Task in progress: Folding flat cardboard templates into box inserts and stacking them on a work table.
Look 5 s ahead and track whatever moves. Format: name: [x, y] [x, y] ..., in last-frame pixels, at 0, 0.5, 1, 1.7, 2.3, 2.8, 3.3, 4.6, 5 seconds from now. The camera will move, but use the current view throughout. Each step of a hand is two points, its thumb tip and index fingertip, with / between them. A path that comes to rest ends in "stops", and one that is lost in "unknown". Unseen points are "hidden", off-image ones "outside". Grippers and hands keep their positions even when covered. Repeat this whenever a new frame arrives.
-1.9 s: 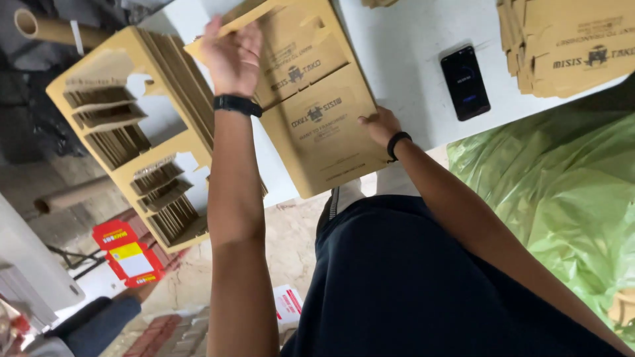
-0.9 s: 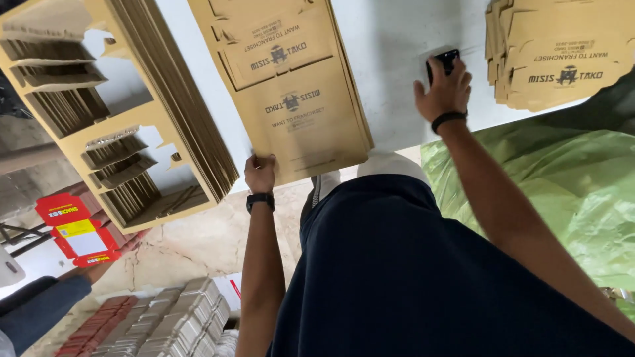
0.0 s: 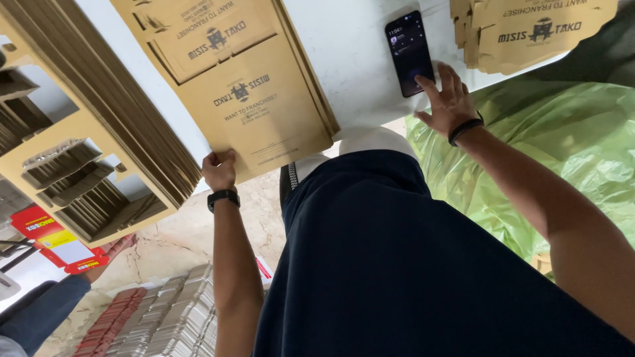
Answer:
right hand: [417, 115]/[419, 75] [415, 113]/[421, 71] [417, 115]/[429, 42] [415, 115]/[428, 41] [415, 116]/[428, 43] [416, 116]/[428, 45] [417, 115]/[428, 47] [416, 115]/[425, 51] [416, 114]/[424, 54]

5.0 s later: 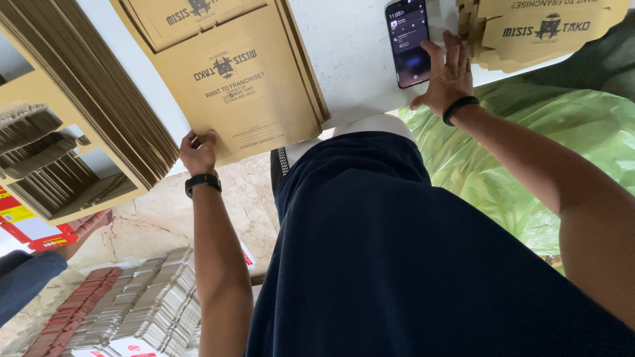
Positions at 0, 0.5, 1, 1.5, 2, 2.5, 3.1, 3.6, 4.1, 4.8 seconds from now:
brown printed die-cut cardboard sheets: [214, 45] [215, 44] [215, 43] [215, 44] [214, 43] [214, 42] [223, 28] [206, 26] [191, 31] [188, 41]
left hand: [212, 131]/[199, 129] [212, 132]/[198, 129] [213, 132]/[198, 129] [212, 131]/[199, 129] [213, 131]/[198, 129] [212, 131]/[198, 129] [217, 127]/[201, 124] [209, 126]/[193, 122] [194, 128]/[190, 126] [181, 141]/[187, 130]
right hand: [411, 107]/[425, 42] [411, 107]/[423, 51] [411, 107]/[423, 53] [413, 107]/[422, 56] [412, 107]/[421, 56] [412, 107]/[421, 39] [411, 135]/[419, 106] [390, 139]/[389, 111] [393, 137]/[389, 113] [253, 22]/outside

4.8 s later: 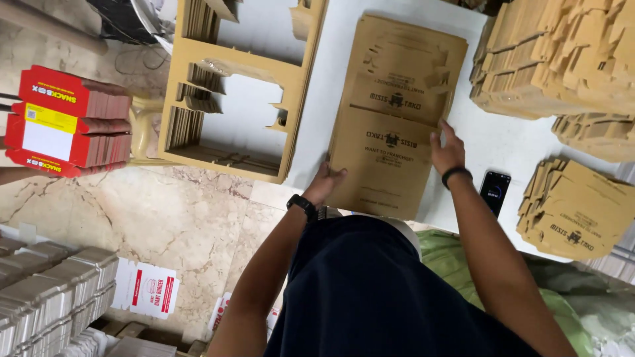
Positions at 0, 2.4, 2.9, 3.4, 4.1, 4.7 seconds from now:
left hand: [350, 169]/[340, 162] [350, 170]/[356, 167] [345, 173]/[341, 178] [340, 170]/[333, 173] [329, 181]/[320, 177] [327, 185]/[316, 179]

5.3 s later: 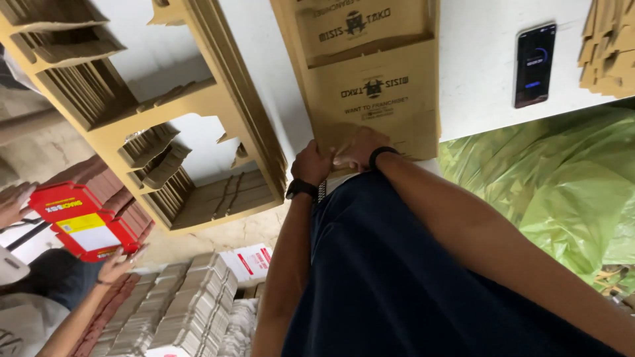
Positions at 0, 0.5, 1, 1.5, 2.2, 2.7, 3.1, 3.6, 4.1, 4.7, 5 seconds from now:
brown printed die-cut cardboard sheets: [367, 55] [369, 54] [370, 53] [369, 55] [371, 70] [370, 72] [372, 66] [369, 72] [371, 79] [369, 57] [366, 47]
left hand: [336, 147]/[322, 152] [336, 149]/[323, 155] [338, 151]/[325, 155] [344, 163]/[333, 164] [334, 173]/[352, 167] [346, 168]/[358, 169] [391, 157]/[374, 160] [391, 161]/[385, 160] [400, 156]/[392, 161] [343, 160]/[316, 164] [333, 160]/[319, 157]
right hand: [332, 162]/[351, 167] [337, 159]/[351, 163] [345, 154]/[352, 161] [347, 156]/[353, 162] [366, 165]/[386, 166] [369, 167]/[386, 167] [368, 163]/[389, 164] [370, 160]/[389, 165] [369, 168]/[386, 166] [374, 148]/[392, 148] [458, 132]/[465, 143]

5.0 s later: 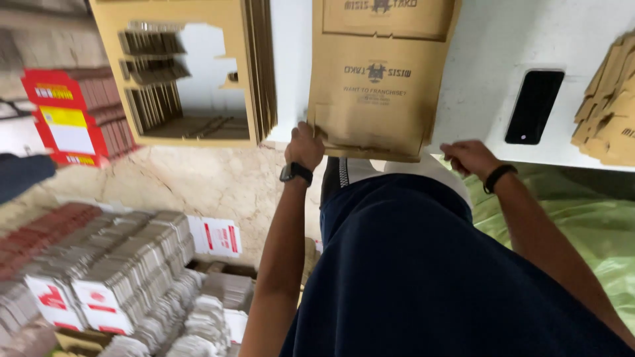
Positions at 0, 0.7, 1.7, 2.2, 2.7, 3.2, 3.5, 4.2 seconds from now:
left hand: [319, 138]/[306, 131] [389, 138]/[431, 98] [319, 77]/[310, 66] [338, 54]/[327, 60] [329, 58]/[317, 63] [338, 43]/[316, 56] [342, 73]/[327, 75] [314, 82]/[309, 78]
right hand: [440, 145]/[443, 159] [415, 148]/[400, 167] [407, 162]/[416, 160] [405, 134]/[415, 130] [334, 73]/[336, 83] [336, 72]/[336, 83] [350, 93]/[350, 101] [319, 85]/[324, 104]

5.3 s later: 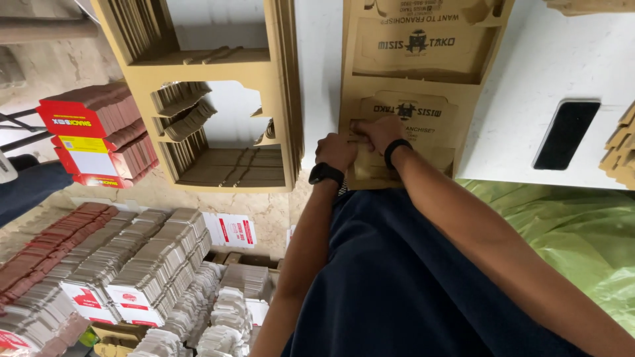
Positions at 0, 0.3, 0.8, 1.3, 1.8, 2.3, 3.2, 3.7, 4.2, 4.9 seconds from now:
left hand: [349, 149]/[347, 154] [361, 146]/[355, 153] [366, 149]/[362, 155] [357, 124]/[340, 123] [355, 124]/[343, 124] [358, 126]/[340, 118] [374, 129]/[357, 107] [344, 118]/[337, 110] [343, 120]/[333, 106] [341, 117]/[331, 100]
right hand: [354, 127]/[364, 141] [354, 127]/[363, 141] [362, 129]/[368, 143] [366, 150]/[372, 161] [362, 152]/[370, 164] [374, 138]/[376, 153] [368, 115]/[367, 129] [448, 117]/[463, 113] [442, 108]/[463, 109] [447, 112]/[461, 105]

